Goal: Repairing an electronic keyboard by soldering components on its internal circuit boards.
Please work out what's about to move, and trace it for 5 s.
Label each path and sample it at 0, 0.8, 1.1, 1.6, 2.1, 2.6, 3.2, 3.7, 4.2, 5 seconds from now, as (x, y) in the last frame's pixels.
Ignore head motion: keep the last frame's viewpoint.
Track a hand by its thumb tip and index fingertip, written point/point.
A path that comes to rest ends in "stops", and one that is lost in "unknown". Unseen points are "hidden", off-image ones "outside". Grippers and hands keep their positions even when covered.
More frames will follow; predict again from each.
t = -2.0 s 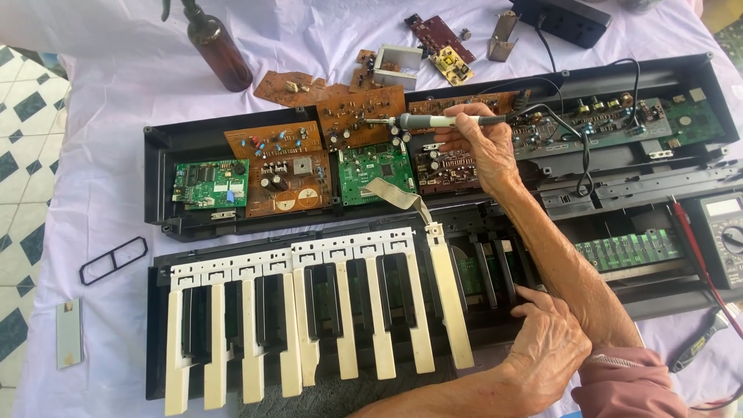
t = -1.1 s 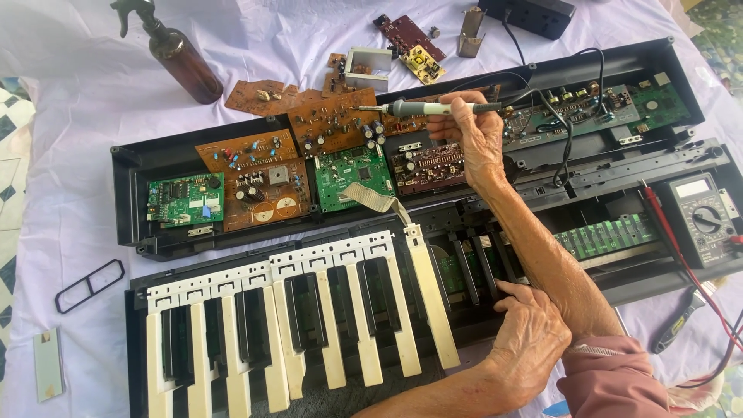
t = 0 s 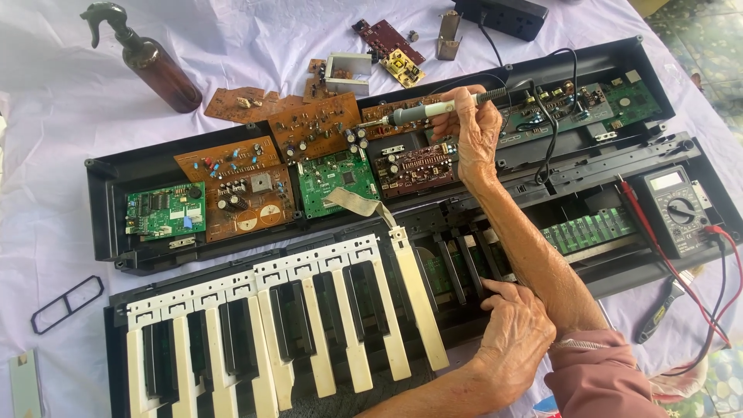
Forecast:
grey and white soldering iron: (434, 109) (428, 115) (421, 117) (415, 119) (430, 116) (388, 127) (377, 133) (376, 130) (376, 132) (382, 130)
left hand: (518, 332)/(513, 294) (518, 328)/(515, 293) (510, 317)/(511, 294) (513, 311)/(514, 289) (513, 327)/(516, 293) (516, 337)/(518, 299) (518, 330)/(517, 303) (518, 328)/(516, 302) (520, 328)/(517, 301) (520, 335)/(519, 301)
right hand: (461, 91)/(445, 104) (447, 99)/(433, 110) (440, 98)/(426, 109) (427, 105)/(426, 108) (447, 99)/(440, 105) (407, 128)/(395, 122) (397, 136)/(383, 127) (397, 136)/(383, 126) (395, 138)/(381, 129) (406, 128)/(391, 124)

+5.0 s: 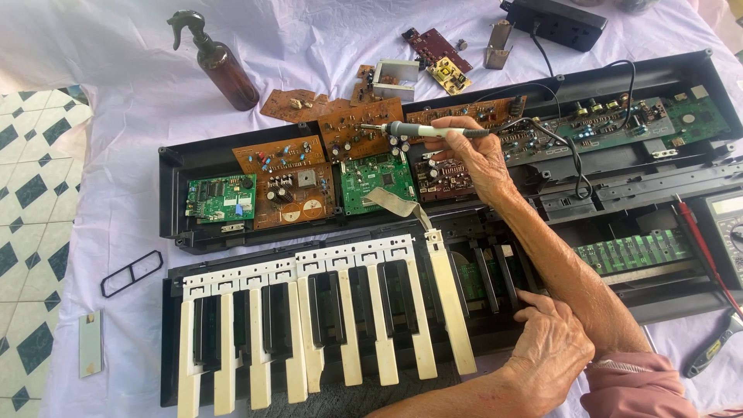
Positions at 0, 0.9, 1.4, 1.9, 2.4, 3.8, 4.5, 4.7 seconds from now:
grey and white soldering iron: (427, 131) (426, 136) (424, 147) (400, 161) (415, 152) (411, 156) (422, 155) (423, 155)
right hand: (451, 130)/(436, 126) (445, 137)/(432, 133) (442, 142)/(430, 140) (420, 163)/(405, 157) (432, 146)/(421, 148) (432, 147)/(420, 150) (442, 137)/(431, 149) (446, 134)/(434, 147)

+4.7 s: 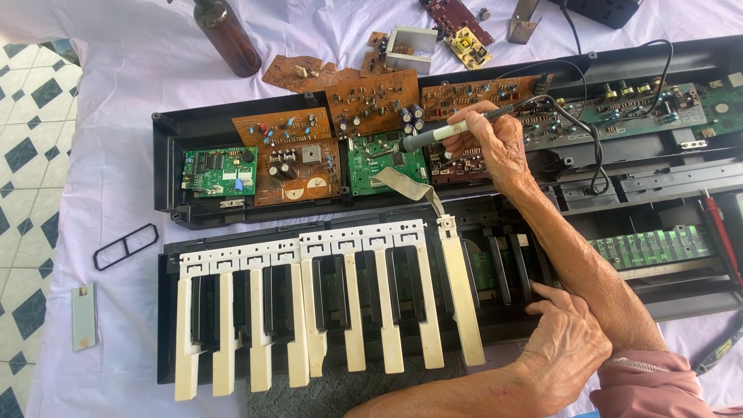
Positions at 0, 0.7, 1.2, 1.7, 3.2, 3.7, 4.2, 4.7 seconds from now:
grey and white soldering iron: (441, 134) (443, 131) (464, 121) (470, 122) (484, 120) (492, 117) (498, 107) (494, 107)
right hand: (470, 110)/(454, 124) (468, 110)/(453, 125) (495, 99)/(477, 111) (501, 95)/(481, 110) (519, 96)/(497, 110) (538, 91)/(516, 104) (539, 87)/(518, 99) (540, 87)/(520, 99)

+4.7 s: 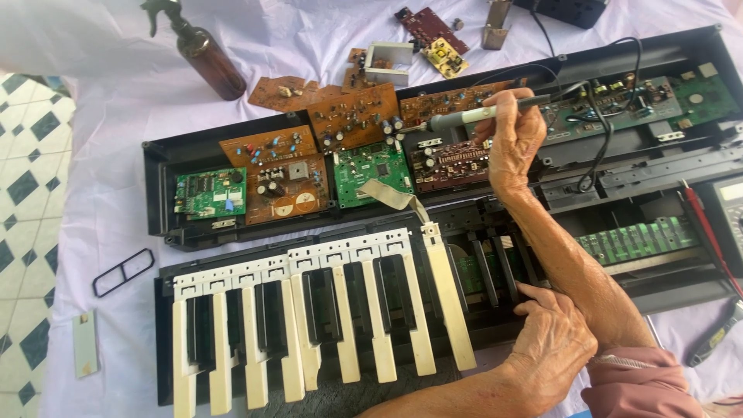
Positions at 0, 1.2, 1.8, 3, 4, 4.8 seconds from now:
grey and white soldering iron: (471, 115) (475, 115) (478, 114) (486, 111) (534, 103) outside
left hand: (559, 330)/(559, 303) (557, 329)/(558, 301) (557, 327)/(558, 303) (556, 335)/(554, 306) (551, 335)/(555, 299) (525, 324)/(540, 299)
right hand: (513, 94)/(495, 106) (511, 93)/(492, 105) (516, 92)/(495, 104) (526, 88)/(503, 102) (571, 68)/(547, 86) outside

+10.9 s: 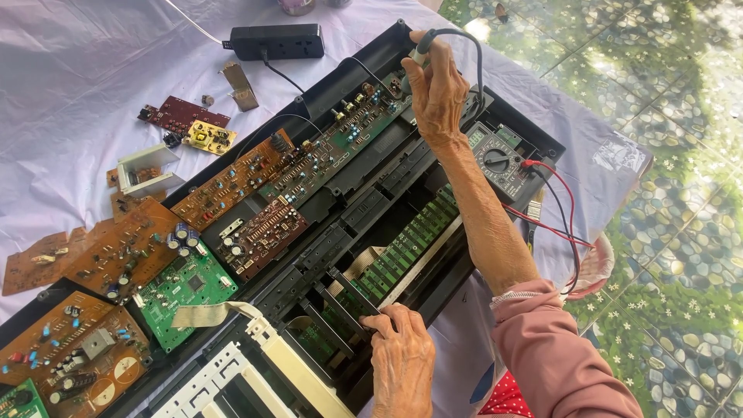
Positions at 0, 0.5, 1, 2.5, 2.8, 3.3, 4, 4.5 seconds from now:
grey and white soldering iron: (416, 59) (440, 40) (422, 57) (438, 57) (436, 57) (432, 60) (424, 62) (423, 66)
right hand: (410, 59)/(417, 40) (438, 43)/(442, 37) (417, 52)/(421, 42) (445, 42)/(450, 36) (444, 42)/(449, 36) (441, 43)/(446, 39) (435, 44)/(440, 41) (431, 46)/(436, 43)

